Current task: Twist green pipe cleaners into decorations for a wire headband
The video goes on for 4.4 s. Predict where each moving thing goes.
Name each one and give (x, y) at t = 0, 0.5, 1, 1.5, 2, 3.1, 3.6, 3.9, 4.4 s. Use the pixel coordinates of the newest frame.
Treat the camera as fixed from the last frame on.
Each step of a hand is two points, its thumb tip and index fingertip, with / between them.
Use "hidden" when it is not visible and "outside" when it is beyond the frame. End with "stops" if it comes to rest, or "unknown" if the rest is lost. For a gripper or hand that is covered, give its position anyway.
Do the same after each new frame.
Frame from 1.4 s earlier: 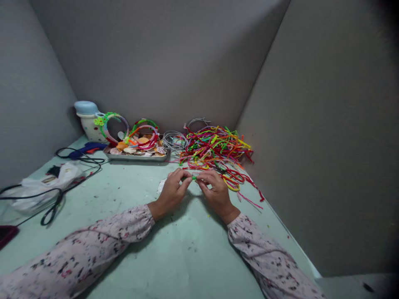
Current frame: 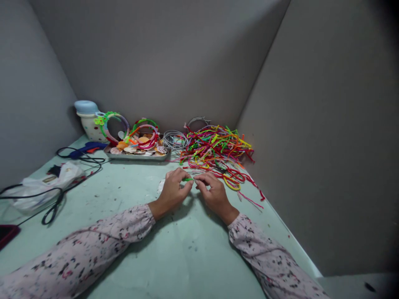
wire headband wrapped in green and pink pipe cleaners: (192, 179) (192, 179) (192, 179) (194, 179) (194, 179) (194, 178) (198, 172) stops
left hand: (192, 180)/(191, 183) (191, 180)/(190, 184) (192, 180)/(191, 182) (192, 180)/(193, 183) (193, 181)/(193, 185) (193, 180)/(194, 179) (185, 172)/(188, 176) (186, 171)/(190, 172) (190, 173)/(190, 179)
right hand: (198, 181)/(194, 179) (198, 182)/(193, 180) (198, 180)/(194, 179) (196, 181)/(197, 180) (196, 182)/(197, 181) (201, 178)/(200, 179) (212, 171)/(211, 169) stops

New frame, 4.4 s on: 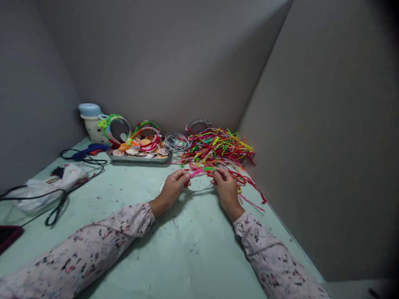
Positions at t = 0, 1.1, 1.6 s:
right hand: (215, 172)/(214, 168) (202, 180)/(200, 175) (205, 178)/(202, 177)

